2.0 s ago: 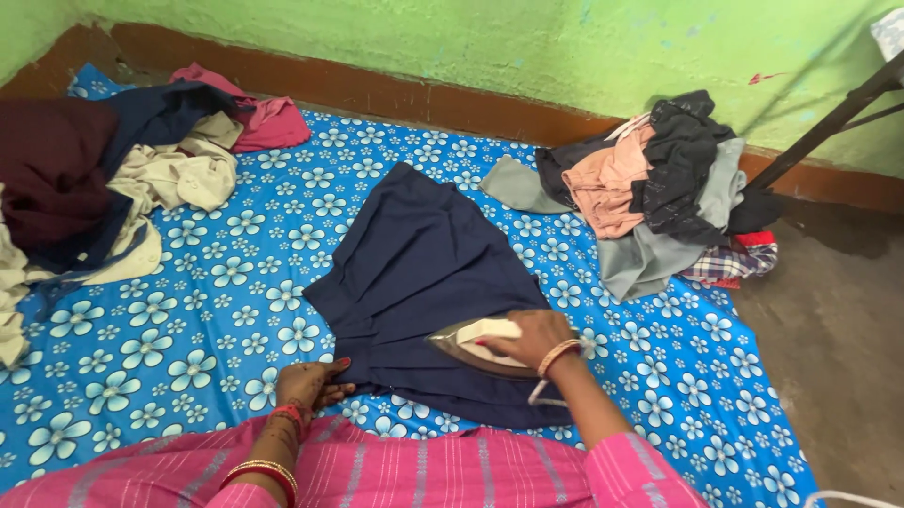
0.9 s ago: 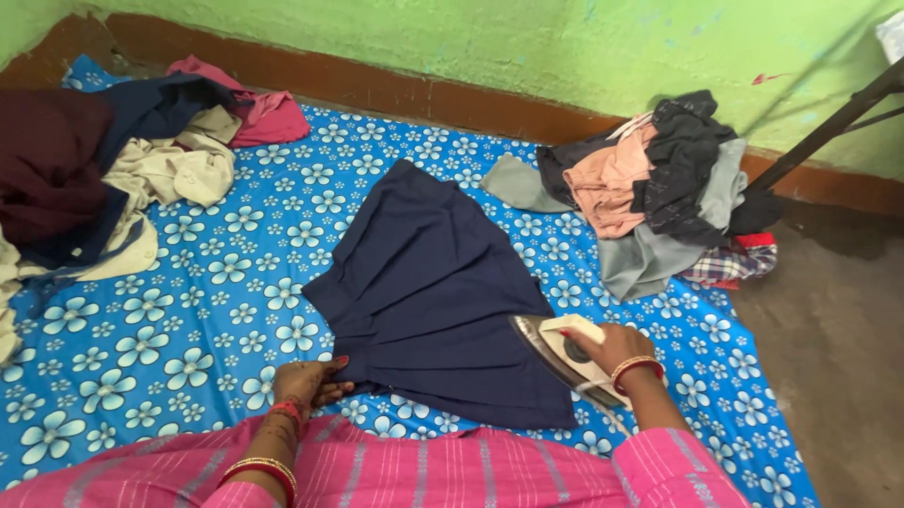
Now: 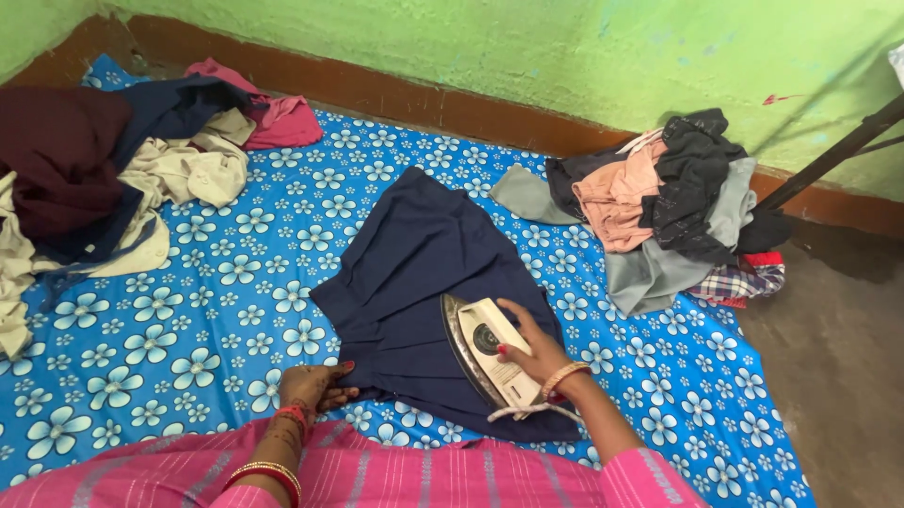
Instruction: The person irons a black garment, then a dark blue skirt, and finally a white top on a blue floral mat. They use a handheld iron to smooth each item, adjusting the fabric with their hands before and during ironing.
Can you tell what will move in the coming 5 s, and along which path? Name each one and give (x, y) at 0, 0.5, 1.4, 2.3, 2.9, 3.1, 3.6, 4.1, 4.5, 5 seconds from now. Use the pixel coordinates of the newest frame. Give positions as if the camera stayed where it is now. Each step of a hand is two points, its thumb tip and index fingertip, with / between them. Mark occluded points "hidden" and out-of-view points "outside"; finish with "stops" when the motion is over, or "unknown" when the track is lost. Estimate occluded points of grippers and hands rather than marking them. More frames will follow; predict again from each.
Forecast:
cream-colored electric iron: (489, 351) (495, 335) (553, 334) (548, 328) (468, 340) (452, 356) (454, 352) (459, 342) (471, 338) (488, 319)
left hand: (350, 366)/(343, 374) (345, 365)/(337, 373) (351, 367)/(344, 375) (352, 369)/(344, 377) (353, 370)/(346, 376) (352, 367)/(345, 374) (353, 366)/(344, 374) (352, 366)/(344, 372) (354, 365)/(345, 373) (341, 348)/(325, 358)
right hand: (502, 351)/(501, 304) (504, 322)/(503, 283) (562, 323)/(571, 288) (553, 321)/(566, 295) (480, 333)/(480, 305) (468, 349)/(466, 322) (469, 343)/(469, 316) (474, 336)/(473, 309) (482, 332)/(484, 305) (496, 312)/(507, 289)

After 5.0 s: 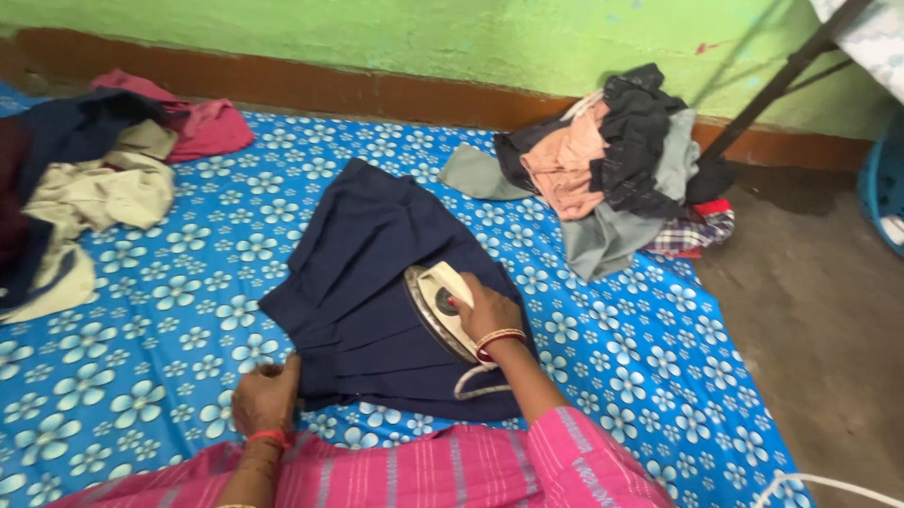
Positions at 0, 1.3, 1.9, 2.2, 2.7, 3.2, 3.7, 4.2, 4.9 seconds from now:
cream-colored electric iron: (446, 309) (345, 291) (375, 258) (375, 260) (380, 237) (398, 244) (412, 237) (423, 243) (407, 244)
left hand: (297, 360)/(282, 373) (312, 328)/(287, 299) (289, 307)/(261, 295) (275, 316)/(258, 297) (343, 304)/(310, 275) stops
right hand: (453, 300)/(462, 275) (352, 284)/(341, 243) (380, 247)/(378, 209) (379, 247)/(378, 209) (381, 226)/(381, 190) (403, 233)/(403, 196) (416, 225)/(422, 192) (428, 232)/(434, 197) (410, 237)/(407, 199)

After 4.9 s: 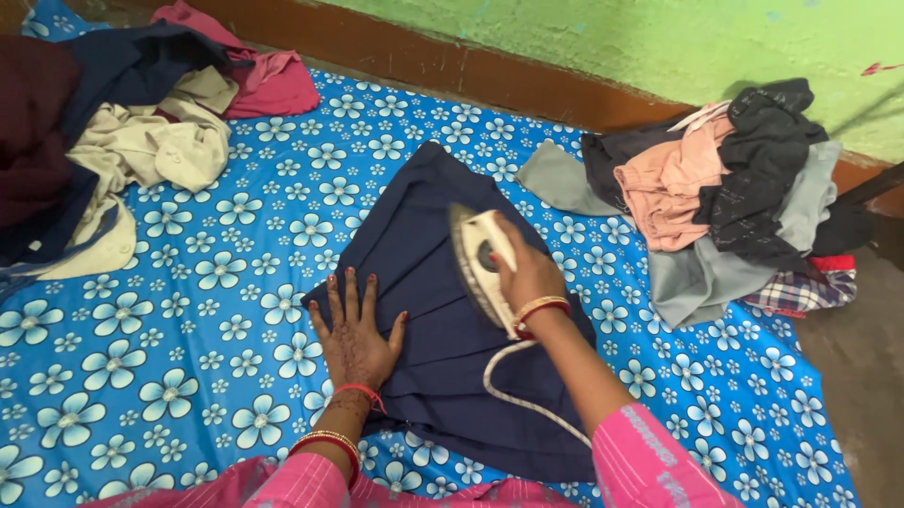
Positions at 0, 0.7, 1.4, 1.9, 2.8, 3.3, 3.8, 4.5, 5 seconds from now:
cream-colored electric iron: (489, 267) (451, 202) (483, 223) (505, 209) (447, 188) (533, 183) outside (558, 350) (583, 350)
right hand: (493, 258)/(497, 213) (457, 185)/(462, 146) (487, 211)/(490, 171) (510, 192)/(517, 155) (451, 173)/(450, 134) (549, 170)/(564, 135) outside (566, 342)/(579, 297) (595, 345)/(616, 303)

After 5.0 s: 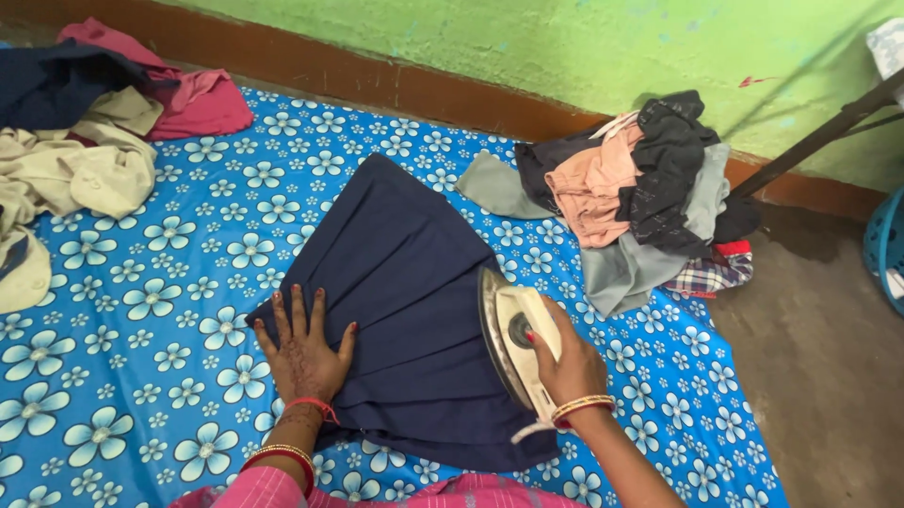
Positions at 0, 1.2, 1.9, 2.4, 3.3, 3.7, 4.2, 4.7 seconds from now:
cream-colored electric iron: (521, 343) (469, 275) (438, 283) (471, 258) (557, 321) (518, 369) (521, 365) (522, 391)
left hand: (351, 326)/(317, 291) (350, 330)/(314, 295) (351, 332)/(317, 296) (351, 329)/(315, 293) (350, 331)/(316, 296) (351, 330)/(315, 295) (335, 353)/(290, 305) (322, 416)/(308, 442)
right hand: (532, 337)/(547, 297) (475, 260)/(487, 221) (443, 280)/(442, 236) (476, 245)/(486, 208) (562, 303)/(582, 297) (532, 366)/(551, 348) (530, 356)/(552, 338) (527, 384)/(541, 358)

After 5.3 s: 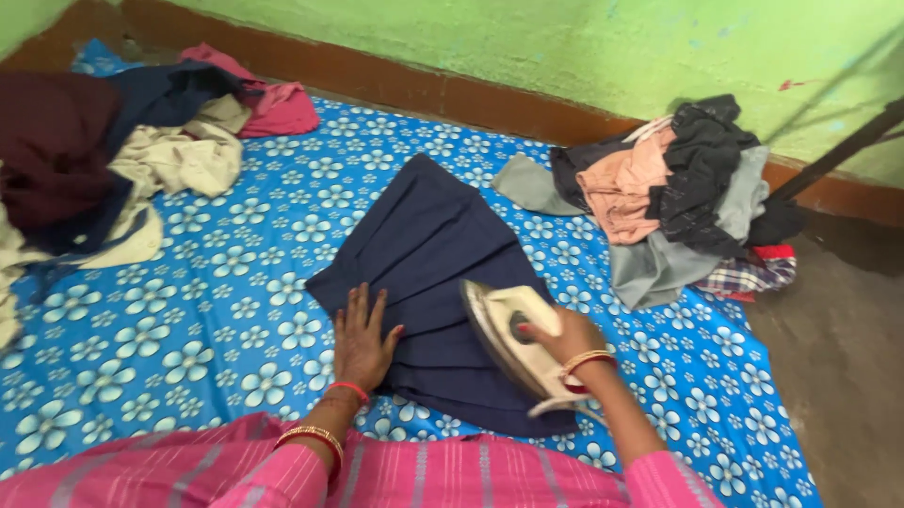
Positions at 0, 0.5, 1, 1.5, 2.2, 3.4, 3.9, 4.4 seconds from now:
cream-colored electric iron: (520, 340) (508, 331) (572, 328) (544, 322) (545, 330) (461, 236) (553, 239) (420, 245)
left hand: (402, 325)/(381, 288) (401, 329)/(380, 288) (403, 327)/(381, 289) (403, 328)/(381, 289) (380, 298)/(357, 269) stops
right hand: (520, 329)/(544, 325) (511, 313)/(536, 316) (580, 311)/(604, 320) (549, 306)/(574, 308) (548, 315)/(573, 317) (460, 234)/(485, 218) (550, 216)/(581, 226) (418, 230)/(443, 227)

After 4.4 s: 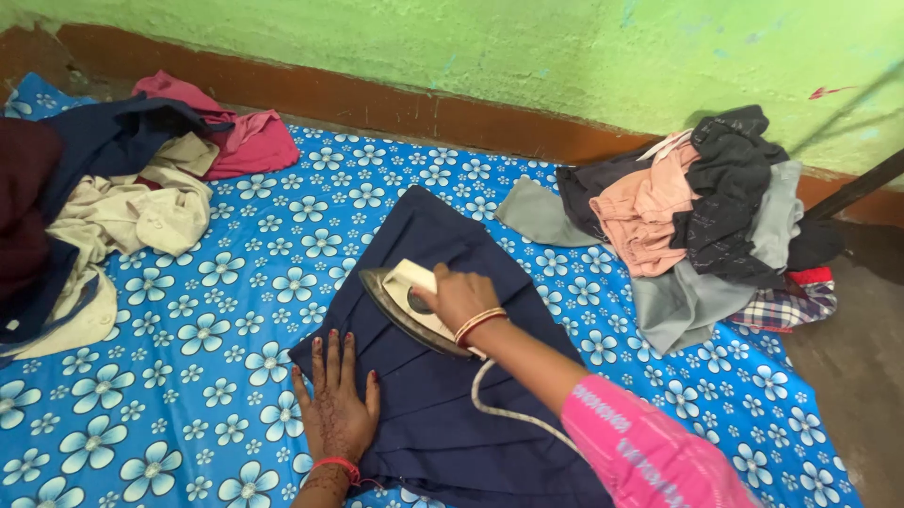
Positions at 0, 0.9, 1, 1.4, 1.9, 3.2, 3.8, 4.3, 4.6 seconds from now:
cream-colored electric iron: (418, 306) (552, 306) (598, 330) (808, 434) (539, 456) (567, 329) (431, 251) (439, 237) (443, 236)
right hand: (415, 289)/(444, 282) (551, 279)/(578, 287) (599, 303)/(625, 310) (794, 425)/(845, 447) (549, 469)/(569, 440) (579, 325)/(590, 294) (438, 237)/(431, 208) (445, 221)/(444, 190) (444, 220)/(446, 190)

